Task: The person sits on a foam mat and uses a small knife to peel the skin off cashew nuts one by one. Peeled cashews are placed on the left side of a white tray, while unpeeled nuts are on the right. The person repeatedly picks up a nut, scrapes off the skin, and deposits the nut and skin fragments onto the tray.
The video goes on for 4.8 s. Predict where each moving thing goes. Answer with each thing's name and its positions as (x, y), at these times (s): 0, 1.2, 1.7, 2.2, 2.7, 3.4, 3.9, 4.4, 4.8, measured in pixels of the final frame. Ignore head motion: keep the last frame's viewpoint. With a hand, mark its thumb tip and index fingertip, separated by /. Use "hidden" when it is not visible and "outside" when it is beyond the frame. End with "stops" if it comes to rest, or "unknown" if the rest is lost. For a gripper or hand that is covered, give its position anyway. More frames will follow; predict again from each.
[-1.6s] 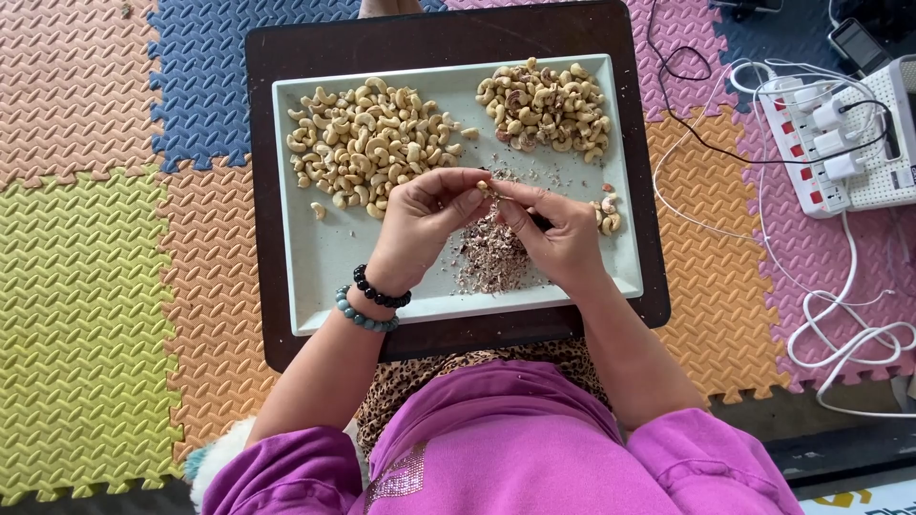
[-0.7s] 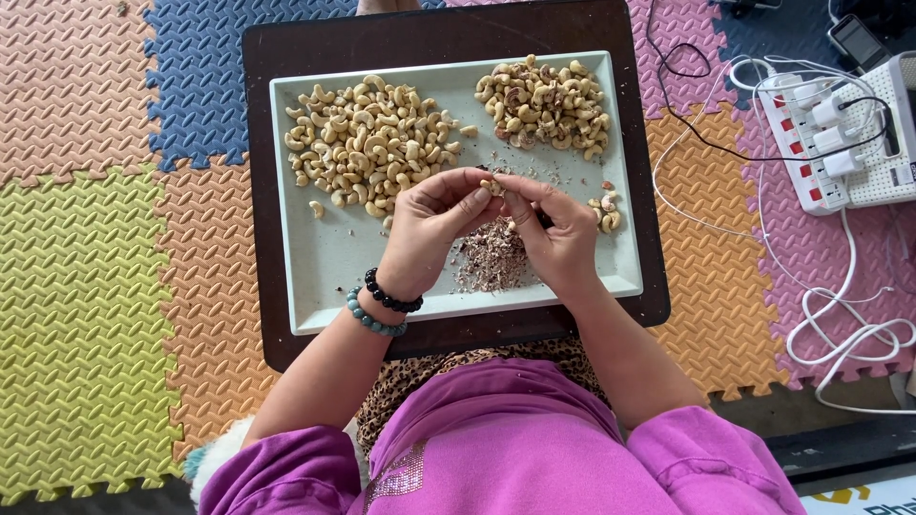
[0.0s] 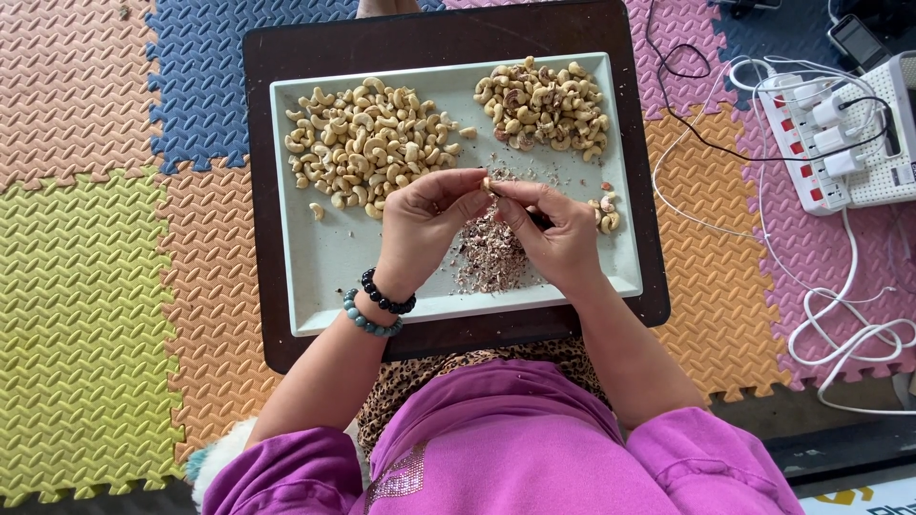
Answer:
small black-handled knife: (537, 216) (559, 226) (534, 219) stops
left hand: (484, 194)/(481, 171) (480, 193)/(485, 184) (476, 187)/(479, 169) (486, 193)/(481, 166) (496, 210)/(482, 172) (496, 212)/(484, 177) (494, 211)/(482, 177) (488, 202)/(477, 171) (491, 200)/(488, 176)

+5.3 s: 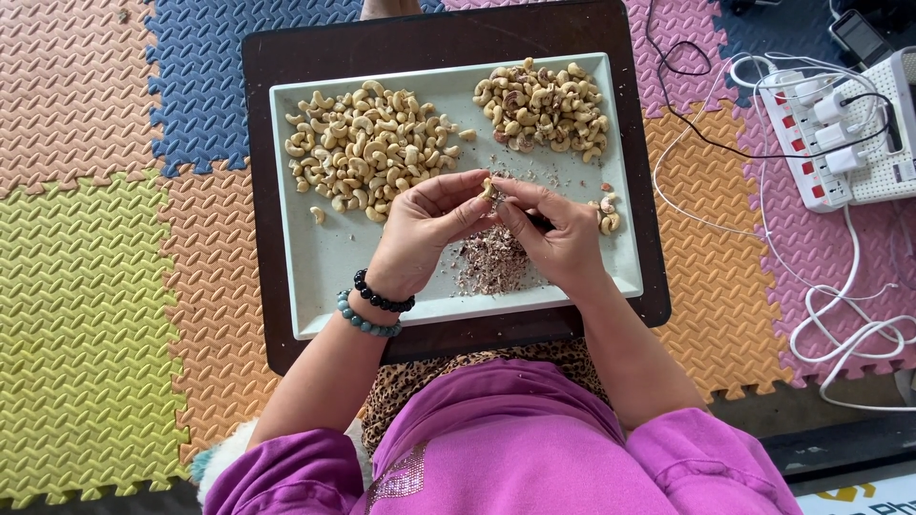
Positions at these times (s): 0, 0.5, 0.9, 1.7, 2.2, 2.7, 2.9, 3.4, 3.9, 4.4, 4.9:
small black-handled knife: (538, 219) (544, 220) (541, 223) (557, 205) (550, 216) (542, 224) (540, 226) (543, 232) (535, 230) (545, 215) (543, 214)
pale cashew nut: (488, 189) (496, 196) (494, 200) (514, 230) (508, 216) (486, 194) (485, 197) (487, 198) (489, 197) (481, 187) (491, 186)
left hand: (488, 199)/(486, 172) (492, 204)/(494, 184) (487, 203)/(492, 187) (442, 168)/(436, 148) (499, 224)/(506, 206) (475, 194)/(484, 181) (476, 196)/(481, 182) (476, 197)/(481, 185) (481, 197)/(485, 186) (473, 184)/(483, 171) (484, 190)/(489, 176)
right hand: (493, 201)/(492, 181) (505, 199)/(500, 185) (499, 196)/(496, 186) (525, 187)/(524, 158) (510, 224)/(521, 158) (502, 213)/(497, 192) (497, 207)/(488, 196) (495, 212)/(485, 204) (497, 208)/(487, 201) (509, 192)/(500, 184) (505, 192)/(499, 173)

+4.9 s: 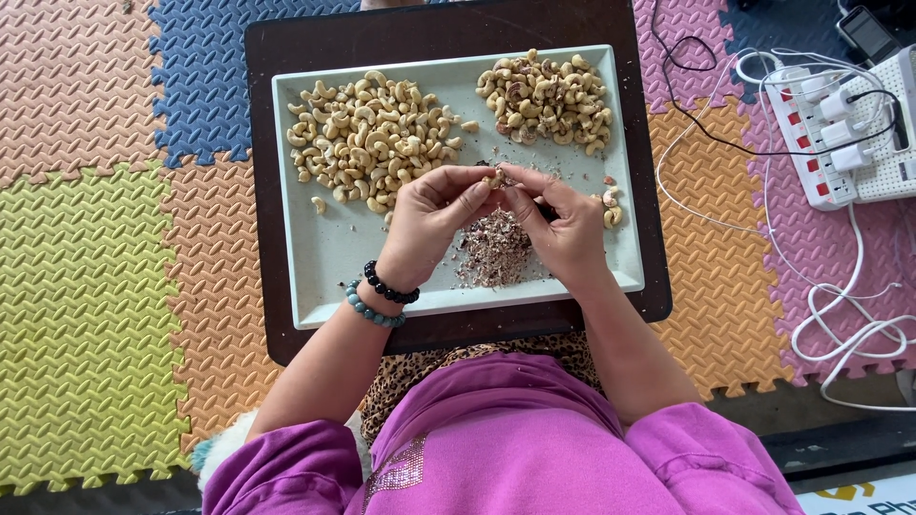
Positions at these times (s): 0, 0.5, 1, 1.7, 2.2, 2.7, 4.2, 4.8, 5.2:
small black-handled knife: (547, 209) (560, 215) (555, 217) (547, 214) (548, 214) (544, 216) (669, 214) (545, 188) (538, 201)
cashew nut with patchy skin: (611, 196) (611, 196) (611, 196) (611, 196) (611, 196) (611, 196) (612, 198) (497, 183) (481, 171)
left hand: (488, 184)/(493, 170) (494, 189)/(496, 181) (498, 195)/(493, 189) (495, 192)/(490, 181) (499, 198)/(487, 169) (501, 202)/(487, 160) (466, 175)/(468, 159) (495, 196)/(493, 167) (476, 176)/(480, 148)
right hand: (509, 186)/(503, 167) (513, 191)/(504, 172) (510, 189)/(501, 171) (504, 193)/(502, 174) (508, 190)/(507, 173) (501, 198)/(499, 176) (625, 206)/(610, 148) (498, 194)/(511, 135) (504, 183)/(500, 149)

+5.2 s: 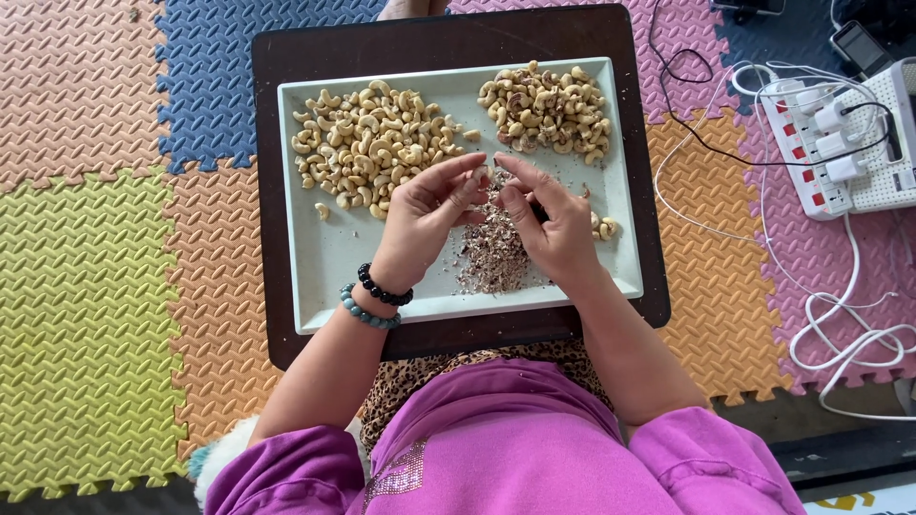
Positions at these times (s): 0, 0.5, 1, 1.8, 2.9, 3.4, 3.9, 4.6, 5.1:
left hand: (477, 183)/(480, 155) (489, 193)/(483, 160) (484, 192)/(480, 168) (485, 195)/(474, 175) (483, 191)/(475, 188) (484, 190)/(478, 159) (483, 189)/(480, 159) stops
right hand: (503, 190)/(500, 157) (494, 195)/(491, 174) (494, 196)/(486, 180) (494, 191)/(489, 176) (495, 192)/(487, 175) (494, 192)/(492, 178) stops

